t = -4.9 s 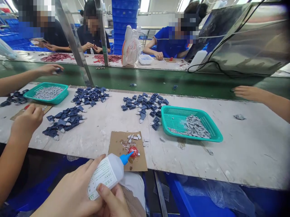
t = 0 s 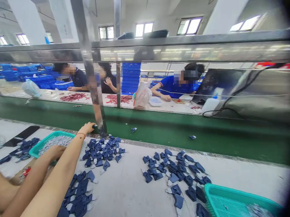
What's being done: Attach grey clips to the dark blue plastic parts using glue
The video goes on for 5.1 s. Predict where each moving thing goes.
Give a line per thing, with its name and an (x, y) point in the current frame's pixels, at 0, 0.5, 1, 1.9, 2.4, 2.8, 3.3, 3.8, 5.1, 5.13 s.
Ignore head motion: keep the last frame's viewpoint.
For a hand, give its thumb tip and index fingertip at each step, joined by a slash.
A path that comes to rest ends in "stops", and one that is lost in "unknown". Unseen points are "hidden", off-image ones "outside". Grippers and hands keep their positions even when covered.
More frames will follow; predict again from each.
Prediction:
dark blue plastic part with grey tip: (134, 130) (134, 130) (131, 132) (151, 156) hidden hidden hidden hidden hidden hidden
dark blue plastic part with grey tip: (193, 137) (193, 137) (193, 137) (193, 137) (167, 142) (166, 139) (216, 216) outside outside outside

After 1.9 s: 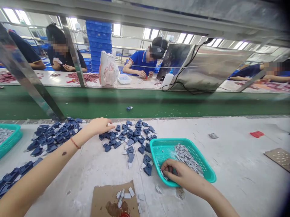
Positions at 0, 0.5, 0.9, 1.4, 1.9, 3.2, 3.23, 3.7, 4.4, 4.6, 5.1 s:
dark blue plastic part with grey tip: (130, 108) (125, 111) (120, 107) (112, 143) (92, 194) (83, 212) (82, 212) (80, 211) (87, 216) outside outside
small grey clip: hidden hidden hidden hidden (169, 213) outside outside outside outside outside outside
left hand: (115, 126)/(112, 124) (127, 113)/(127, 109) (121, 109)/(120, 107) (113, 140)/(109, 139) (93, 192)/(95, 183) (91, 211)/(91, 208) (92, 211)/(90, 210) (92, 214)/(98, 197) (105, 216)/(104, 210) outside/(105, 212) outside/(103, 214)
right hand: (166, 170)/(162, 174) (165, 167)/(163, 170) (179, 192)/(176, 185) (167, 212)/(165, 215) outside/(168, 212) outside outside outside (120, 215)/outside (114, 216)/outside outside

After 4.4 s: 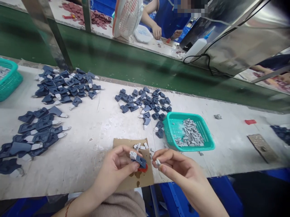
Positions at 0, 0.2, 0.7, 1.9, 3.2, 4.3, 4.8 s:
dark blue plastic part with grey tip: (139, 160) (144, 162) (142, 164) hidden (124, 63) (115, 43) (115, 43)
dark blue plastic part with grey tip: hidden hidden hidden hidden hidden (124, 90) (127, 82)
small grey clip: (158, 163) (154, 162) (147, 163) hidden hidden hidden hidden
left hand: (141, 161)/(138, 157) (145, 162)/(141, 158) (145, 165)/(140, 159) (148, 147)/(145, 144) (117, 71)/(114, 66) (131, 92)/(126, 91) (131, 85)/(129, 82)
right hand: (159, 161)/(158, 163) (155, 161)/(154, 163) (148, 163)/(148, 166) (148, 140)/(139, 136) (186, 138)/(178, 137) (183, 131)/(178, 134) (179, 130)/(176, 135)

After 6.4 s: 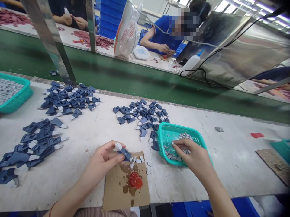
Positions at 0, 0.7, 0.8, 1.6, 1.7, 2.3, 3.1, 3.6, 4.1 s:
dark blue plastic part with grey tip: (124, 153) (110, 174) (109, 175) (113, 176) (113, 175) (112, 171) (126, 166) (140, 157) (114, 106)
small grey clip: (173, 143) (137, 182) (137, 182) (133, 176) (132, 176) (134, 177) (134, 170) (133, 166) hidden
left hand: (126, 152)/(125, 149) (121, 172)/(123, 168) (121, 173)/(123, 168) (130, 176)/(130, 171) (130, 176)/(130, 170) (131, 178)/(130, 170) (139, 171)/(136, 166) (141, 164)/(139, 159) (120, 109)/(118, 104)
right hand: (173, 145)/(172, 145) (142, 182)/(138, 188) (142, 182)/(138, 188) (136, 176)/(133, 181) (136, 175)/(133, 181) (138, 163)/(131, 162) (136, 160)/(127, 157) (161, 153)/(151, 152) (169, 145)/(166, 147)

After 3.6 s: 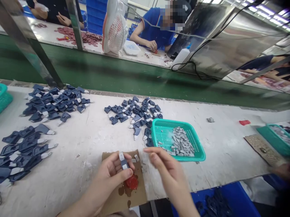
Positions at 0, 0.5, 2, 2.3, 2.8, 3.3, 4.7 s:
dark blue plastic part with grey tip: (124, 162) (101, 106) (80, 80) stops
dark blue plastic part with grey tip: (108, 110) (108, 110) (105, 107) (100, 107) (108, 149) (114, 170) (121, 177)
small grey clip: hidden hidden (159, 140) (163, 138) (135, 182) (132, 182) (127, 177)
left hand: (133, 164)/(131, 159) (109, 108)/(107, 104) (107, 111)/(109, 107) (105, 112)/(102, 106) (110, 150)/(108, 146) (113, 172)/(114, 168) (122, 179)/(118, 174)
right hand: (153, 151)/(144, 150) (163, 141)/(160, 143) (161, 140)/(159, 141) (163, 140)/(163, 140) (140, 182)/(137, 188) (138, 181)/(133, 187) (129, 168)/(124, 164)

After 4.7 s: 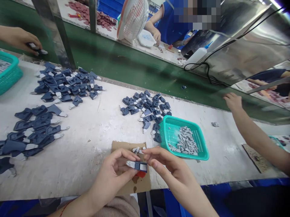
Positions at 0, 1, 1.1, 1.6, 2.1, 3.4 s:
dark blue plastic part with grey tip: (137, 166) (140, 162) (144, 163) (115, 111) (113, 72) (97, 69)
small grey clip: (143, 167) (149, 166) (149, 166) hidden hidden hidden
left hand: (137, 168)/(135, 163) (144, 164)/(140, 159) (145, 162)/(142, 158) (118, 105)/(122, 102) (120, 76)/(118, 74) (150, 82)/(151, 75)
right hand: (149, 159)/(141, 154) (146, 156)/(135, 151) (156, 152)/(142, 149) (171, 141)/(166, 141) (172, 142)/(170, 143) (178, 139)/(173, 141)

